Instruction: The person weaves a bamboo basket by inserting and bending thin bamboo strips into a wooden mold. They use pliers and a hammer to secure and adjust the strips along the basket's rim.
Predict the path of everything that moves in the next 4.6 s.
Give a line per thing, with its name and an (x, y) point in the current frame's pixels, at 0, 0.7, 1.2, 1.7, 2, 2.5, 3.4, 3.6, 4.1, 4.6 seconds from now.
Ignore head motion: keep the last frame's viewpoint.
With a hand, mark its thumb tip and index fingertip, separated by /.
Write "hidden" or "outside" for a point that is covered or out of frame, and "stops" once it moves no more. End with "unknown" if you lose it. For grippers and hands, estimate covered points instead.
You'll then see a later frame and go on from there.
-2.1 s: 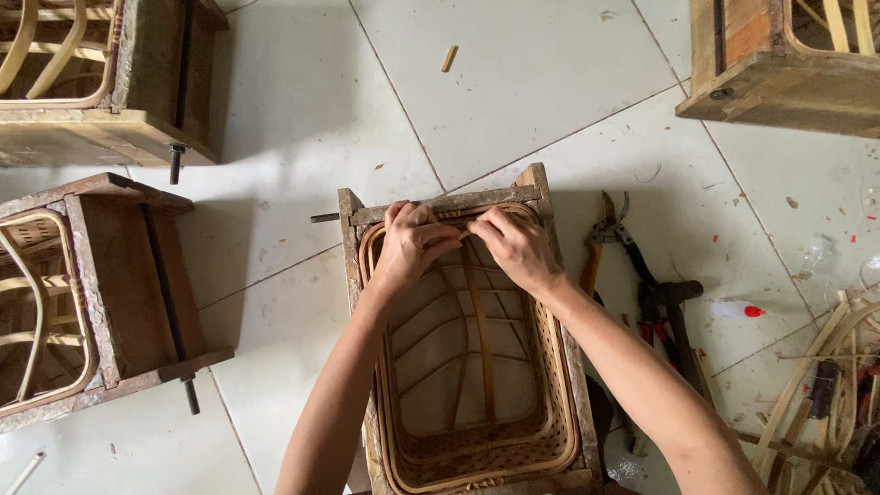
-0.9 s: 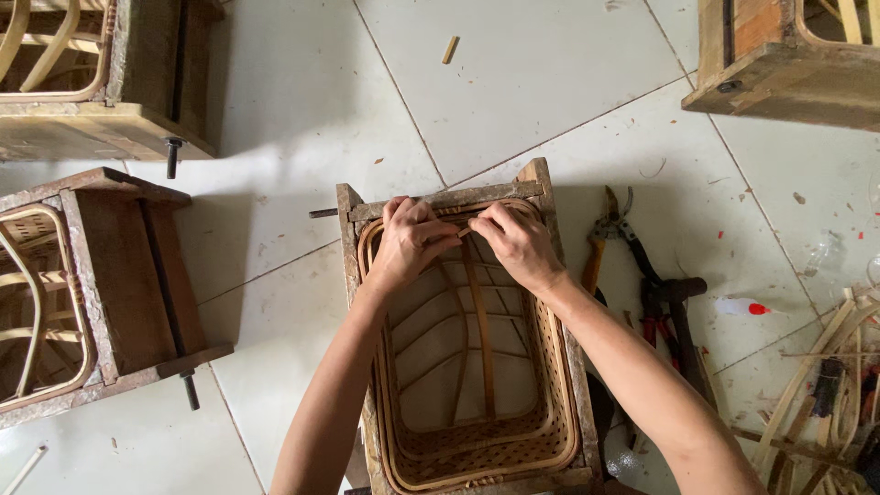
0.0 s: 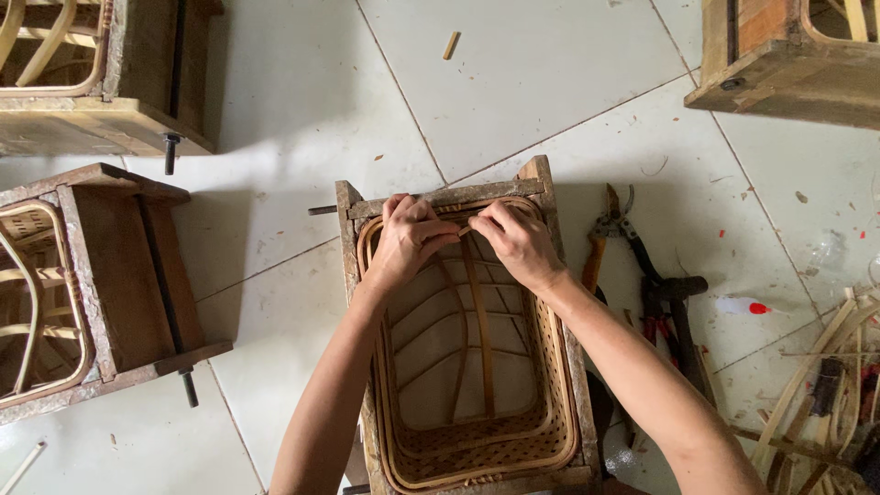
left hand: (455, 240)/(456, 227) (456, 239)/(454, 227) (456, 237)/(453, 225) (461, 230)/(458, 221) (466, 225)/(461, 216) (467, 226)/(461, 219) (463, 223)/(458, 213) stops
right hand: (487, 221)/(475, 219) (483, 220)/(472, 217) (482, 221)/(475, 207) (544, 220)/(536, 186) (432, 355)/(434, 353) (379, 337)/(393, 341) (385, 348)/(382, 340) (381, 346)/(378, 333) (571, 288)/(544, 266) (547, 295)/(538, 269)

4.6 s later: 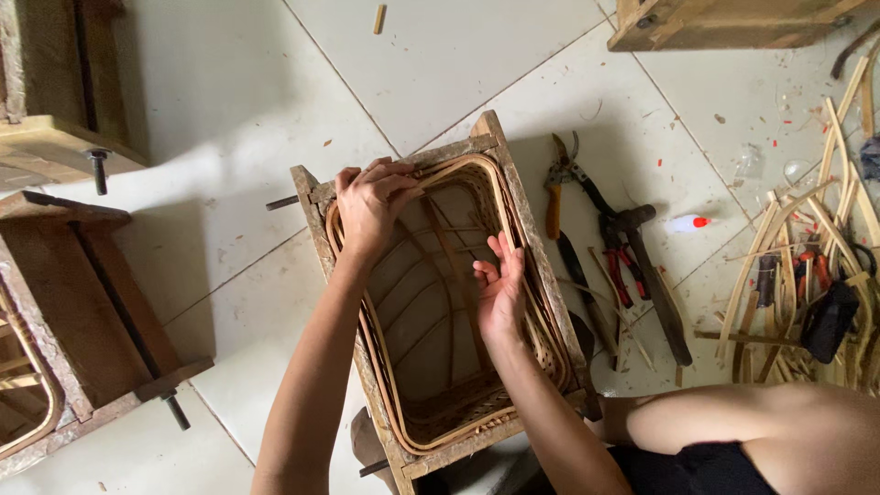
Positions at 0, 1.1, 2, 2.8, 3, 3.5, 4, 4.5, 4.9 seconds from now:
bamboo rim hoop: (447, 302) (442, 301) (442, 301) (441, 303) (442, 303) (449, 304) (445, 308) (427, 301) (431, 295)
left hand: (420, 188)/(414, 179) (419, 191)/(406, 189) (414, 183)/(396, 178) (417, 182)/(405, 176) (413, 185)/(405, 180) (413, 186)/(402, 178) (403, 186)/(397, 177) (390, 174)/(386, 167) (390, 186)/(383, 175)
right hand: (517, 247)/(504, 227) (522, 253)/(502, 234) (523, 252)/(502, 232) (420, 168)/(411, 177) (410, 168)/(407, 189) (423, 182)/(422, 152) (429, 175)/(406, 148) (557, 205)/(563, 207) (551, 253)/(537, 235)

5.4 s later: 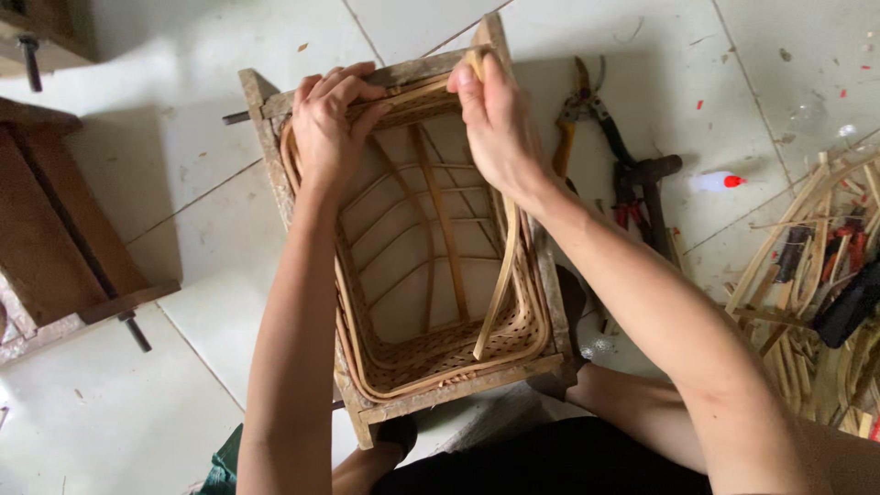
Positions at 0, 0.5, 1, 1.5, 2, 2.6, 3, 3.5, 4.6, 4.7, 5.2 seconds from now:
curved tan bamboo strip: (512, 220) (493, 216) (505, 224) (499, 231) (485, 223) stops
pale bamboo strip: hidden hidden hidden hidden hidden hidden (746, 232) outside (428, 222) (427, 221) (449, 244)
bamboo rim hoop: (419, 237) (421, 237) (422, 241) (423, 240) (437, 247) (438, 230) (460, 211) (428, 243) stops
left hand: (382, 107)/(373, 96) (390, 106)/(380, 95) (391, 109)/(382, 97) (390, 102)/(381, 91) (334, 93)/(332, 88) (305, 110)/(308, 107) (337, 76)/(332, 67) (313, 93)/(295, 76) (357, 106)/(347, 97) stops
right hand: (470, 69)/(460, 88) (436, 79)/(432, 102) (423, 120)/(429, 128) (422, 117)/(415, 107) (556, 87)/(557, 94) (815, 145)/(813, 146) (685, 274)/(693, 292) outside (412, 93)/(399, 109) (406, 97)/(395, 112) (392, 133)/(393, 136)

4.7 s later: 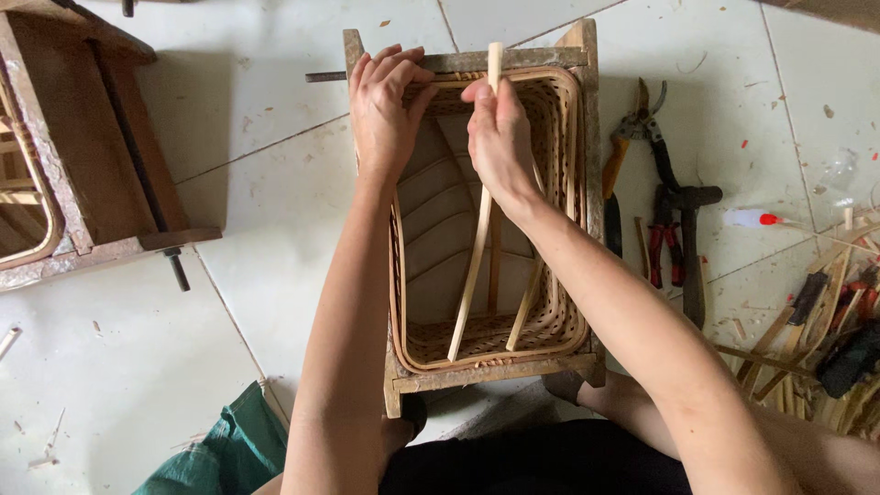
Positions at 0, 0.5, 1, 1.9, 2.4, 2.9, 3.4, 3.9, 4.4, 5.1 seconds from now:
red-handled pliers: (664, 242) (664, 242) (664, 242) (664, 242) (664, 242) (664, 242) (664, 242) (664, 242) (664, 242) (661, 265)
pale bamboo strip: (484, 206) (499, 233) (495, 228) (495, 216) stops
left hand: (430, 87)/(424, 76) (427, 87)/(423, 79) (424, 86)/(422, 75) (395, 253)/(346, 210) (390, 250)/(352, 209) (370, 244)/(334, 207) (388, 256)/(323, 208) (343, 225)/(291, 173) (334, 122)/(311, 80) (358, 124)/(338, 86)
right hand: (485, 84)/(469, 98) (458, 119)/(458, 122) (461, 139)/(464, 121) (590, 243)/(578, 214) (537, 288)/(569, 239) (533, 268)/(564, 217) (539, 258)/(549, 217) (655, 253)/(662, 223) (635, 254)/(663, 222) (639, 254)/(647, 259)

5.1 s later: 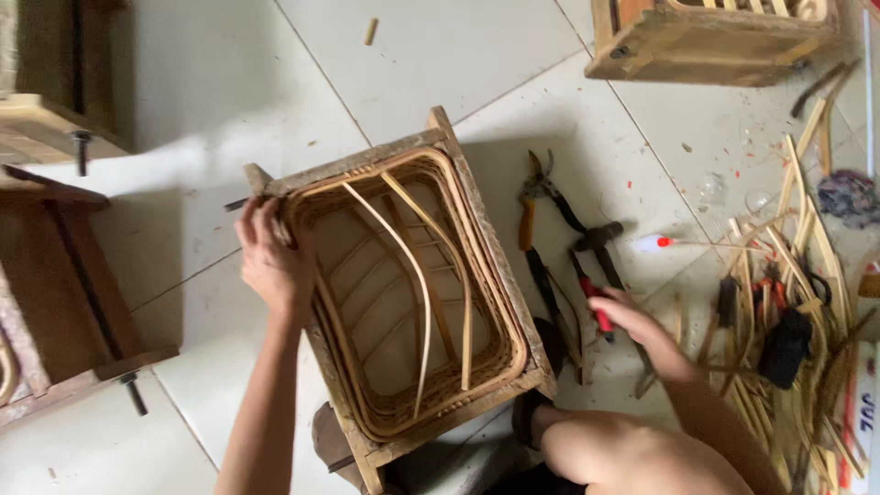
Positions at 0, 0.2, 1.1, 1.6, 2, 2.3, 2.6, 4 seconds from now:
red-handled pliers: (593, 297) (608, 297) (358, 235) (356, 230) (354, 230) (356, 229) (355, 236) (360, 242)
left hand: (298, 226)/(275, 200) (299, 238)/(280, 200) (323, 240)/(299, 214) (321, 240)/(300, 214) (321, 240)/(300, 207) (323, 239)/(299, 209) (320, 234)/(301, 215) (306, 209)/(305, 198)
right hand: (575, 291)/(585, 294) (595, 299)/(576, 280) (371, 254)/(383, 244) (362, 241)/(377, 242) (360, 241)/(374, 242) (363, 245)/(379, 243) (358, 251)/(378, 251) (355, 248)/(372, 250)

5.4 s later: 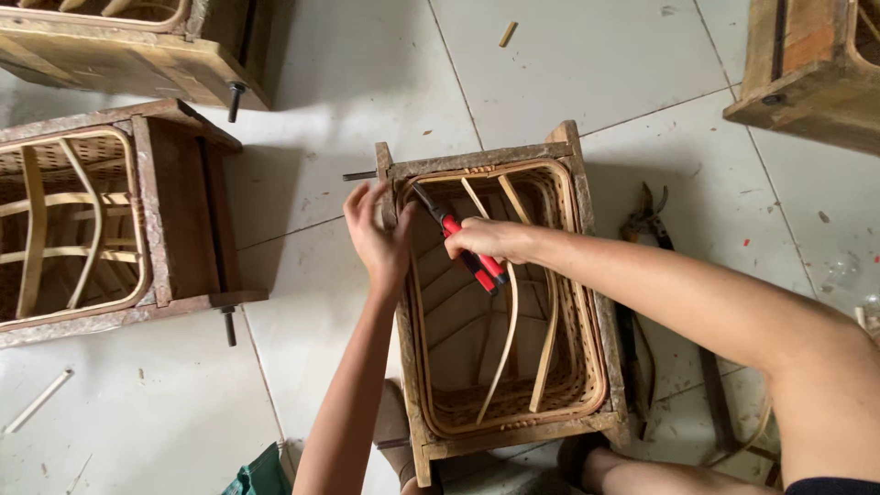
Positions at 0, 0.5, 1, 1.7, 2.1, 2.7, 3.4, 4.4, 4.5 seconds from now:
red-handled pliers: (458, 238) (459, 226) (458, 226) (666, 396) (635, 299) (542, 235) (543, 240) (511, 238) (544, 261)
left hand: (409, 204)/(388, 183) (408, 213)/(384, 190) (406, 213)/(383, 192) (426, 197)/(416, 149) (482, 177)/(505, 162) (511, 176)/(516, 167) (499, 173)/(505, 161) (444, 183)/(454, 170) (446, 182)/(447, 157)
right hand: (453, 254)/(467, 252) (453, 240)/(467, 246) (452, 245)/(464, 250) (657, 407)/(635, 377) (627, 314)/(599, 290) (530, 230)/(525, 245) (531, 242)/(536, 246) (505, 258)/(515, 263) (539, 278)/(537, 278)

